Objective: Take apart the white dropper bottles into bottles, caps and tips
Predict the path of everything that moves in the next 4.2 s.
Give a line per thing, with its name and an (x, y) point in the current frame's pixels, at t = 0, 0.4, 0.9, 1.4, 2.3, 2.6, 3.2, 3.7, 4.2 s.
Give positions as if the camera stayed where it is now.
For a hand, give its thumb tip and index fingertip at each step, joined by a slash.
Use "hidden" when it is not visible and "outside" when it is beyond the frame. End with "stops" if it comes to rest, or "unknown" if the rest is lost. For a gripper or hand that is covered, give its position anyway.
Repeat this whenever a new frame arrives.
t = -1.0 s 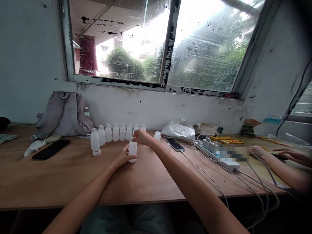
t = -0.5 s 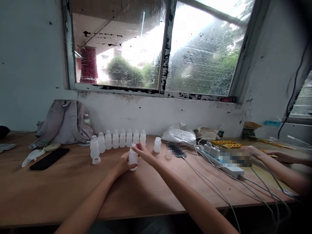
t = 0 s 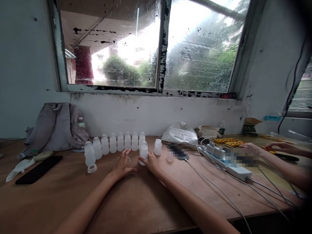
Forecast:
white bottle with clear cap: (143, 153) (149, 147) (149, 142) stops
white screw ring: (92, 168) (92, 168) (92, 168) (92, 168) (129, 157) (139, 159) (140, 158) (146, 157) (147, 157)
left hand: (136, 169)/(131, 150) (132, 156)/(130, 150) (119, 170)/(122, 160) (97, 171)/(94, 166) (131, 160)/(129, 156) (141, 161)/(141, 156) (139, 153)/(140, 156) (144, 154)/(145, 155) (146, 162)/(147, 155)
right hand: (141, 157)/(144, 156) (147, 152)/(151, 150) (147, 150)/(148, 155) (143, 153)/(142, 155) (142, 163)/(140, 156) (146, 161)/(143, 156) (145, 162)/(142, 155) (148, 157)/(148, 156) (149, 157)/(150, 155)

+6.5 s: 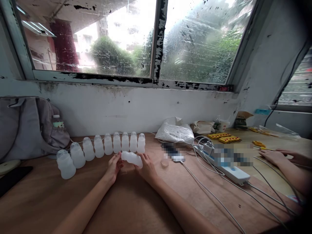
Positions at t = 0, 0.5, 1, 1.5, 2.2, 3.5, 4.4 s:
white plastic bottle: (135, 159) (136, 160) (136, 161) (136, 160) (128, 170) (133, 164) (128, 162)
white screw ring: (125, 155) (125, 157) (125, 157) (125, 155) (126, 161) (133, 150) (128, 155)
left hand: (120, 153)/(121, 155) (122, 154)/(123, 156) (121, 155)/(119, 150) (121, 155)/(120, 148) (128, 155)/(126, 154) (133, 154)/(134, 151) (134, 168)/(130, 155)
right hand: (138, 165)/(136, 156) (139, 164)/(136, 155) (136, 167)/(136, 155) (137, 166)/(137, 155) (126, 180)/(129, 169) (135, 161)/(128, 166) (152, 158)/(151, 153)

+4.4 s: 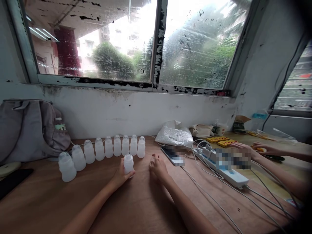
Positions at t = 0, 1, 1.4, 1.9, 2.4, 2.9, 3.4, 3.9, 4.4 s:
white plastic bottle: (129, 165) (129, 168) (131, 171) (135, 174) (136, 162) (150, 152) stops
white screw ring: (128, 158) (138, 164) (141, 168) (143, 170) (138, 155) (151, 146) (150, 144) (150, 144) hidden
clear dome cap: hidden (147, 160) (145, 166) (147, 168) (140, 151) (152, 143) (150, 141) stops
left hand: (134, 171)/(130, 158) (133, 170)/(132, 163) (135, 174)/(135, 167) (130, 169)/(135, 170) (131, 167)/(132, 162) (133, 173)/(135, 169) (130, 173)/(131, 168) stops
right hand: (152, 161)/(151, 156) (146, 155)/(145, 159) (145, 158)/(147, 165) (147, 161)/(148, 169) (133, 168)/(135, 161) (148, 159)/(152, 152) (146, 157)/(151, 154) (147, 158)/(150, 154) (150, 161)/(151, 154)

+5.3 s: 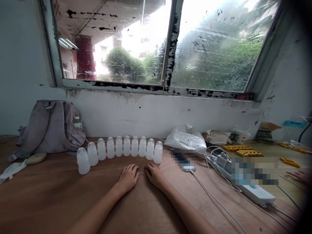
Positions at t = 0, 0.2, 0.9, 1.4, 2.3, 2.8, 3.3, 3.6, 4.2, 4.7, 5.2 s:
white plastic bottle: (83, 162) (83, 162) (83, 162) (83, 162) (83, 162) (87, 158) (134, 173) (132, 176) (106, 160) (121, 167) (144, 182)
clear dome cap: (81, 151) (81, 151) (81, 151) (81, 151) (81, 151) (89, 151) (120, 166) (141, 176) (156, 164) (155, 165) (157, 169)
white screw ring: hidden hidden hidden hidden hidden hidden hidden hidden (108, 155) (125, 164) (150, 177)
left hand: (139, 173)/(139, 168) (139, 173)/(139, 168) (125, 167)/(129, 165) (123, 168)/(127, 168) (105, 157)/(97, 151) (95, 156)/(83, 153) (135, 176)/(141, 168) (136, 179)/(136, 170) (112, 161)/(106, 159) (123, 171)/(120, 164) (149, 192)/(146, 182)
right hand: (146, 170)/(145, 169) (147, 170)/(145, 169) (158, 162)/(155, 162) (170, 163)/(173, 159) (152, 169)/(151, 170) (151, 166)/(149, 167) (142, 169)/(145, 177) (140, 174)/(141, 175) (154, 165)/(156, 158) (154, 165)/(153, 160) (144, 172)/(151, 179)

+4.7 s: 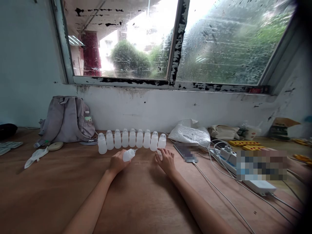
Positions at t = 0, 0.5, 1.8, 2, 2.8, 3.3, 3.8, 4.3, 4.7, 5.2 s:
white plastic bottle: (127, 156) (148, 169) (137, 173) (137, 173) (129, 176) (130, 175) (94, 151) (93, 149) (93, 152) (93, 152)
white screw ring: (132, 153) (154, 163) (147, 163) (147, 164) (141, 166) (143, 160) (144, 164) (143, 169) (142, 167) (138, 168)
clear silicone tip: (136, 150) hidden (149, 159) (150, 160) (145, 163) (147, 157) (147, 161) (145, 165) (144, 164) (142, 166)
left hand: (130, 158)/(127, 153) (152, 176)/(150, 169) (143, 167)/(145, 175) (143, 167)/(145, 176) (135, 164)/(139, 179) (136, 167)/(139, 177) (100, 147)/(94, 146) (102, 150)/(85, 144) (132, 163)/(132, 154) (141, 173)/(141, 164)
right hand: (157, 154)/(157, 150) (148, 159)/(154, 165) (151, 154)/(152, 161) (151, 155)/(153, 161) (147, 159)/(146, 161) (149, 157)/(148, 156) (148, 159)/(147, 158) (144, 165)/(144, 163) (144, 164)/(143, 164) (144, 167)/(140, 164)

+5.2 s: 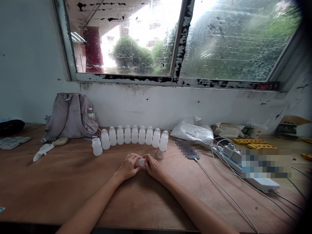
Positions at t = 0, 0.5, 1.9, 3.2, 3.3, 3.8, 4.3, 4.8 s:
white screw ring: (141, 162) (125, 151) hidden (119, 151) stops
clear silicone tip: (144, 161) (146, 159) (138, 152) stops
white bottle with clear cap: (105, 139) (105, 139) (105, 139) (135, 153) (133, 153) (143, 156) (146, 157) (148, 157)
left hand: (143, 168)/(144, 159) (126, 154)/(125, 148) (120, 152)/(121, 147) (139, 152)/(132, 141) (139, 154)/(129, 141) (142, 161)/(140, 153) (147, 165)/(145, 154) (151, 166)/(147, 157)
right hand: (146, 162)/(142, 159) (147, 160)/(147, 155) (152, 154)/(152, 148) (150, 153)/(148, 149) (150, 153)/(147, 149) (150, 144)/(144, 147) (150, 145)/(153, 154) (153, 144)/(155, 152)

